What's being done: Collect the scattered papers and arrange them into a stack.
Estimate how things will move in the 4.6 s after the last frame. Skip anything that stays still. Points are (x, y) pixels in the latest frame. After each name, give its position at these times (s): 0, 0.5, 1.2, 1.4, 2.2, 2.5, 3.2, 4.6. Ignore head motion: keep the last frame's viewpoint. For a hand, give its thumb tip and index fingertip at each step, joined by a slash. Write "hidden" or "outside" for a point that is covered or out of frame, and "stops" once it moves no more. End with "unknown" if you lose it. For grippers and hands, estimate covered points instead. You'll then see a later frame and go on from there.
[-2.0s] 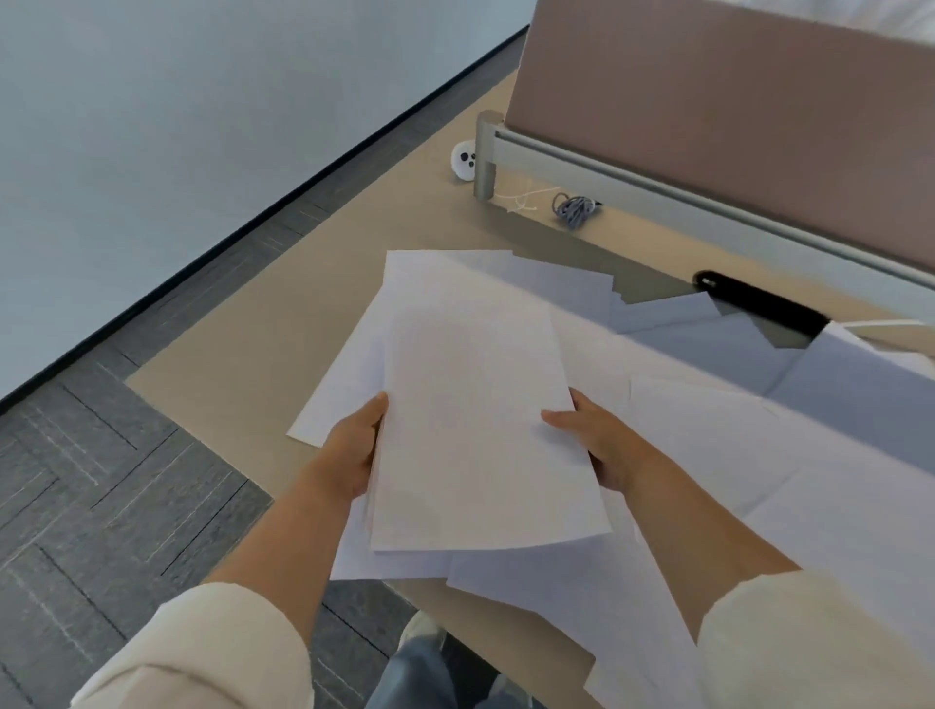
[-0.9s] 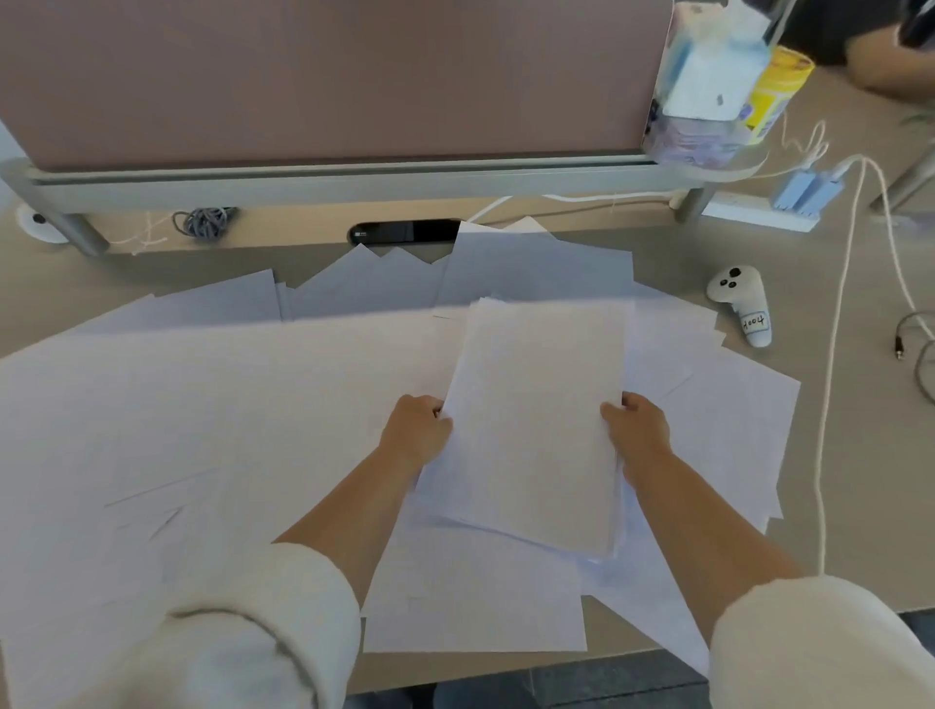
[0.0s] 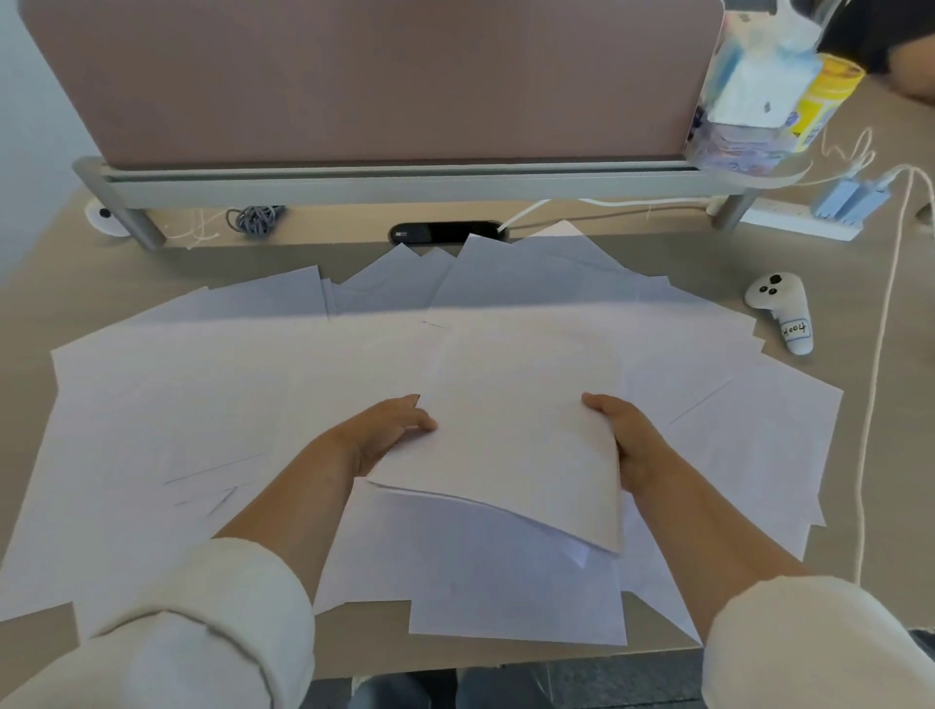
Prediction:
stack of white paper: (511, 431) (431, 407) (342, 463) (322, 446) (437, 332) (498, 331) (499, 334) (474, 364)
left hand: (437, 419)/(430, 397) (329, 429)/(353, 425) (266, 368)/(288, 398) (263, 391)/(269, 410) (374, 303)/(388, 299) (426, 354)/(436, 347) (433, 352)/(439, 354) (321, 327)/(333, 339)
right hand: (580, 400)/(562, 410) (481, 360)/(448, 363) (434, 465)/(416, 454) (399, 434)/(389, 432) (523, 342)/(523, 326) (575, 331)/(569, 314) (562, 328)/(568, 329) (528, 357)/(523, 349)

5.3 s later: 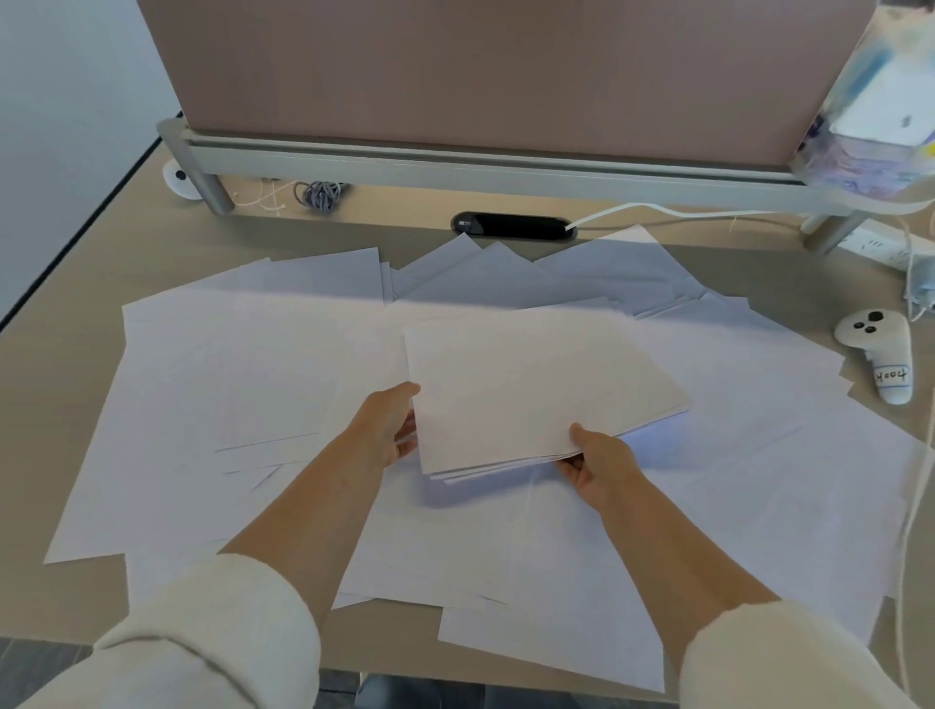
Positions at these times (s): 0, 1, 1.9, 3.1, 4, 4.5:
stack of white paper: (533, 387) (482, 385) (453, 454) (481, 442) (483, 477) (490, 494)
white paper sheet: hidden hidden (454, 316) (428, 323) (529, 422) (533, 410)
left hand: (420, 391)/(419, 403) (322, 355)/(384, 359) (363, 421)/(363, 410) (413, 355)/(410, 359) (463, 495)/(485, 496) (449, 494)/(456, 490)
right hand: (564, 427)/(560, 424) (537, 402)/(532, 377) (528, 432)/(542, 439) (551, 430)/(547, 412) (601, 403)/(577, 396) (650, 398)/(587, 379)

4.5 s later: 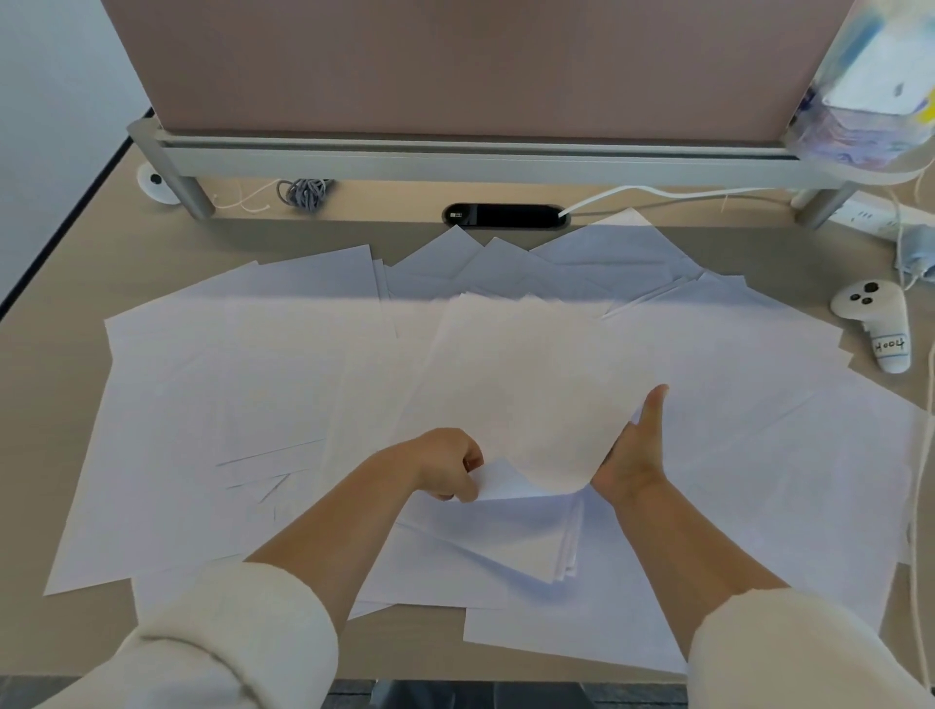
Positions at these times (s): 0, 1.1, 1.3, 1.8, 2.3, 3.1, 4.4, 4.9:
stack of white paper: (504, 490) (501, 435) (496, 434) (433, 465) (420, 471) (435, 424) (514, 399) (513, 401)
left hand: (463, 492)/(471, 488) (412, 401)/(406, 384) (390, 392)/(384, 379) (311, 398)/(321, 428) (335, 433)/(330, 448) (371, 399)/(362, 370) (401, 384)/(386, 367) (389, 387)/(385, 364)
right hand: (660, 383)/(595, 368) (570, 399)/(591, 388) (561, 409)/(570, 395) (505, 438)/(517, 421) (509, 444)/(498, 435) (498, 408)/(497, 404) (567, 424)/(575, 429) (558, 428)/(554, 444)

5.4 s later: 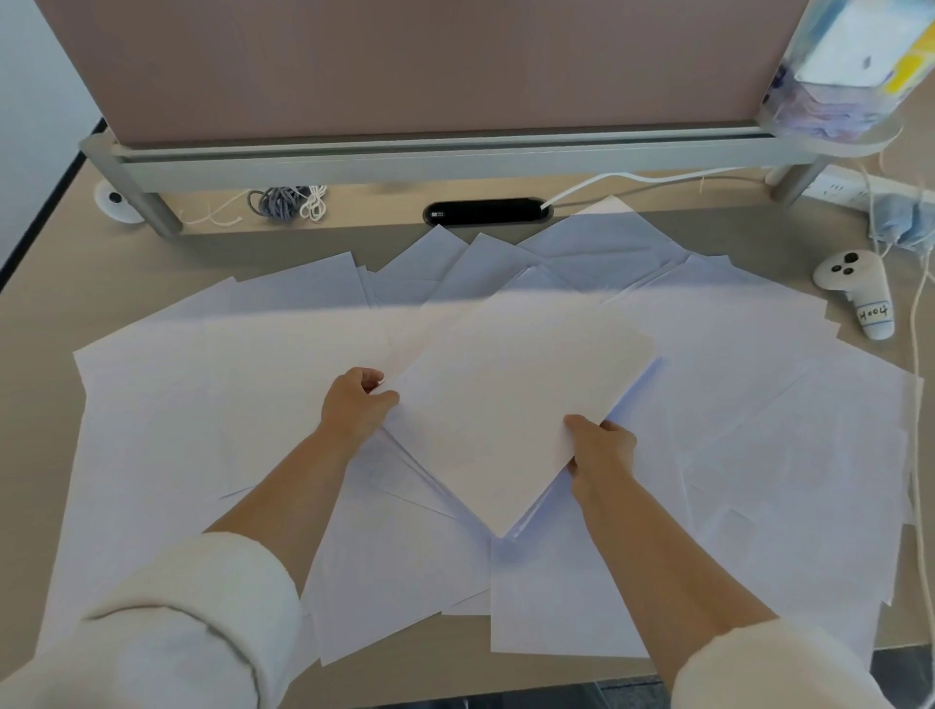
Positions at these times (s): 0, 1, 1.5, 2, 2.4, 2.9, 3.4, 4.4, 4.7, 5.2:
stack of white paper: (514, 402) (590, 484) (596, 490) (586, 477) (499, 417) (327, 369) (309, 371) (296, 369) (299, 368) (290, 395)
left hand: (394, 394)/(380, 375) (508, 459)/(501, 460) (517, 430)/(508, 449) (516, 425)/(515, 420) (422, 379)/(417, 354) (176, 391)/(194, 405) (180, 399)/(202, 418) (224, 364)/(225, 378) (239, 372)/(241, 373) (227, 406)/(232, 391)
right hand: (562, 425)/(576, 424) (656, 448)/(658, 452) (670, 449)/(667, 463) (656, 438)/(646, 436) (561, 414)/(555, 408) (392, 356)/(393, 343) (364, 348)/(371, 334) (351, 347)/(368, 348) (368, 346)/(371, 343) (360, 352)/(367, 359)

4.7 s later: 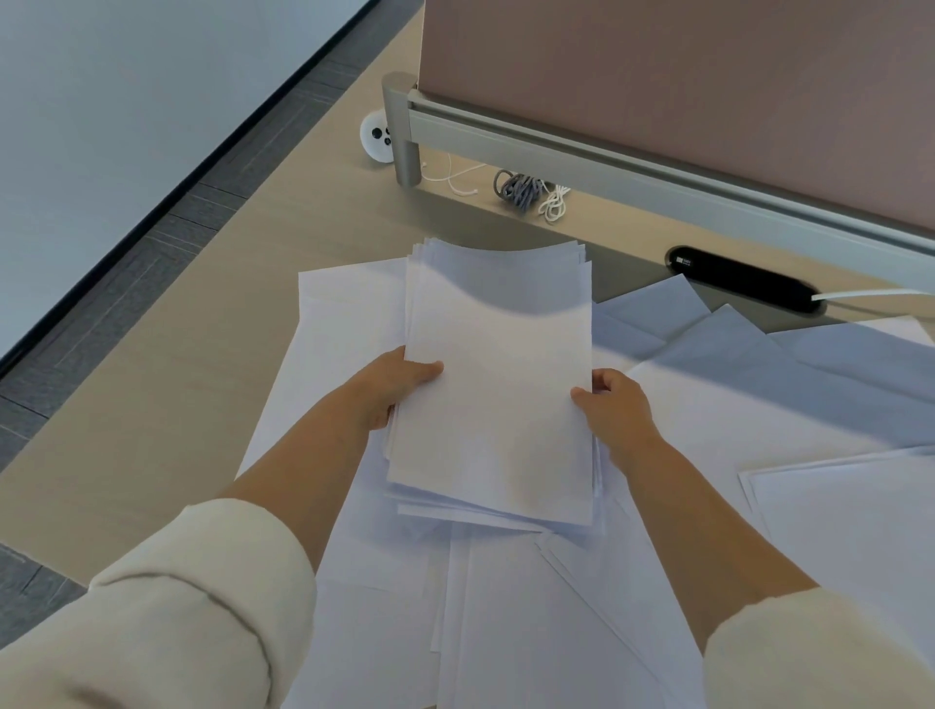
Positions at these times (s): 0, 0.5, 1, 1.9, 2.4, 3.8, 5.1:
stack of white paper: (497, 380) (484, 408) (483, 414) (494, 444) (487, 443) (479, 481) (485, 464)
white paper sheet: hidden hidden hidden (379, 392) (366, 419) (463, 311) hidden
left hand: (444, 363)/(441, 361) (425, 395)/(432, 380) (425, 409)/(406, 374) (425, 429)/(400, 401) (329, 419)/(334, 424) (392, 287)/(414, 264) (395, 490)/(365, 482)
right hand: (575, 389)/(573, 383) (567, 394)/(572, 404) (592, 438)/(571, 431) (572, 433)/(563, 436) (552, 449)/(552, 430) (553, 472)/(561, 444) (579, 423)/(563, 438)

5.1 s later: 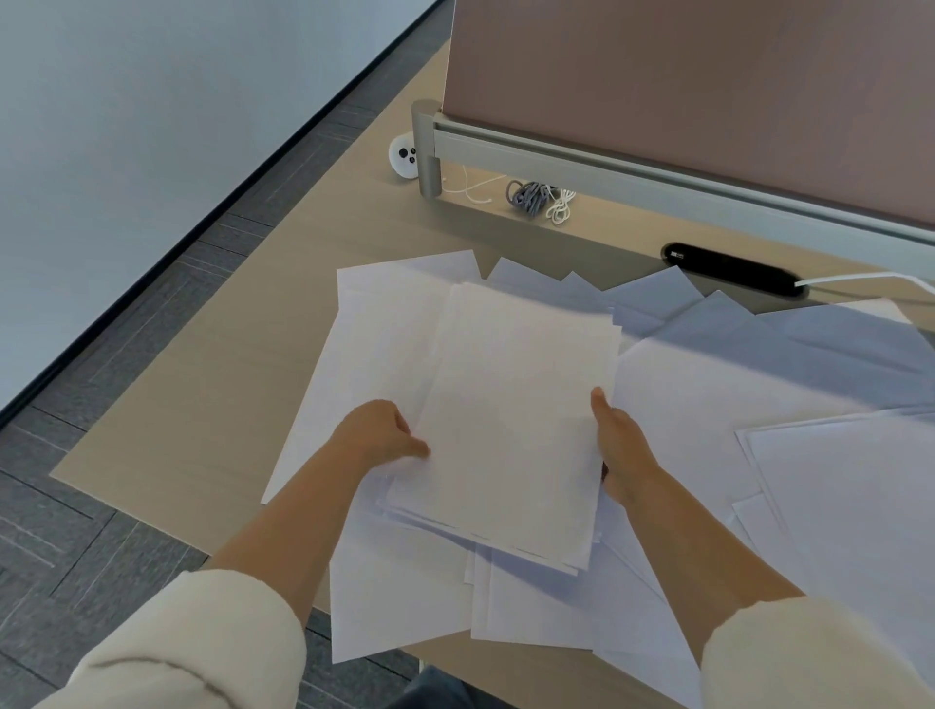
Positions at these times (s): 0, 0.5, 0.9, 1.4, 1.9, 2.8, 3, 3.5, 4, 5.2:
stack of white paper: (507, 424) (478, 389) (408, 411) (407, 407) (408, 401) (448, 349) (445, 347) (436, 346) (396, 321) (886, 489)
white paper sheet: (333, 402) (333, 402) (238, 438) (229, 447) hidden hidden hidden hidden hidden hidden
white paper sheet: (397, 300) (397, 300) (397, 300) (397, 300) (397, 300) (397, 300) (336, 309) (330, 294) hidden hidden
left hand: (428, 447)/(401, 439) (317, 379)/(315, 392) (305, 384)/(314, 408) (331, 379)/(316, 397) (365, 370)/(366, 377) (342, 319)/(341, 328) (342, 326)/(338, 327) (345, 326)/(361, 326) (352, 273)/(374, 279) (846, 334)/(906, 412)
right hand: (589, 386)/(576, 405) (536, 392)/(542, 371) (454, 404)/(471, 384) (475, 377)/(485, 392) (467, 369)/(484, 367) (505, 355)/(517, 341) (502, 355)/(516, 339) (493, 350)/(496, 334) (477, 329)/(467, 346) outside

